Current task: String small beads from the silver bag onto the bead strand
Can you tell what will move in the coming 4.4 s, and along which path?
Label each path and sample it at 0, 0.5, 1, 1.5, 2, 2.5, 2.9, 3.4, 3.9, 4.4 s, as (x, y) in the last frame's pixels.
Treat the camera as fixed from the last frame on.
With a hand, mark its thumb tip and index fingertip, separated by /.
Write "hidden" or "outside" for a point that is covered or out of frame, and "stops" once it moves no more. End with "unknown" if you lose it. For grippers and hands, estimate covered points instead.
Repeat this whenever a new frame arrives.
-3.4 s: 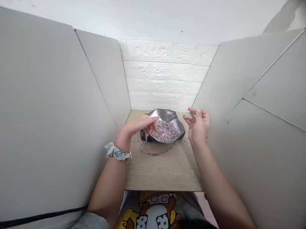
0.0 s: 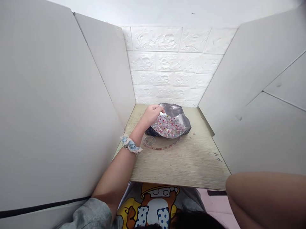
left hand: (163, 110)/(164, 115) (163, 111)/(163, 116) (163, 108)/(165, 113) (167, 112)/(168, 116) (168, 116)/(169, 114) (167, 116)/(167, 119) (170, 116)/(168, 119) stops

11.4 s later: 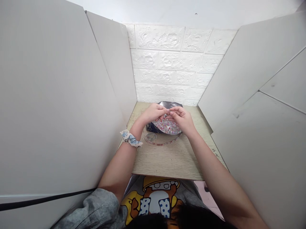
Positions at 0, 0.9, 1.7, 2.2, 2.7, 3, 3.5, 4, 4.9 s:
left hand: (170, 111)/(164, 118) (170, 110)/(165, 117) (172, 110)/(165, 119) (170, 111)/(165, 119) (171, 112)/(166, 118) (172, 110)/(170, 115) (172, 111)/(171, 117) (168, 104)/(164, 117) (167, 112)/(162, 114)
right hand: (170, 112)/(170, 111) (169, 112)/(170, 111) (170, 113)/(170, 111) (170, 114)/(169, 113) (173, 112)/(170, 114) (173, 112)/(170, 115) (189, 104)/(186, 106) (194, 102)/(192, 105) (171, 121)/(169, 123)

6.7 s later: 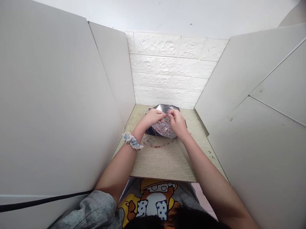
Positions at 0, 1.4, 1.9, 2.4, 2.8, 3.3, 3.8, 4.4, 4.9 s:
right hand: (170, 114)/(168, 115) (169, 114)/(169, 113) (168, 114)/(169, 113) (168, 114)/(169, 113) (168, 115)/(168, 113) (167, 115)/(168, 113) (168, 115)/(168, 113) (167, 116)/(167, 116) (174, 111)/(174, 112)

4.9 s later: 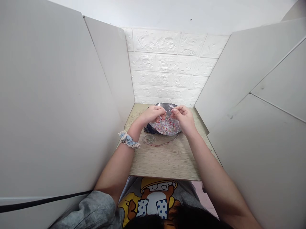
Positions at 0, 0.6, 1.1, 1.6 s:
left hand: (167, 113)/(165, 117) (160, 115)/(162, 116) (164, 108)/(164, 114) (162, 106)/(156, 116)
right hand: (174, 110)/(175, 110) (195, 106)/(196, 107) (193, 105)/(195, 107) (192, 103)/(193, 105)

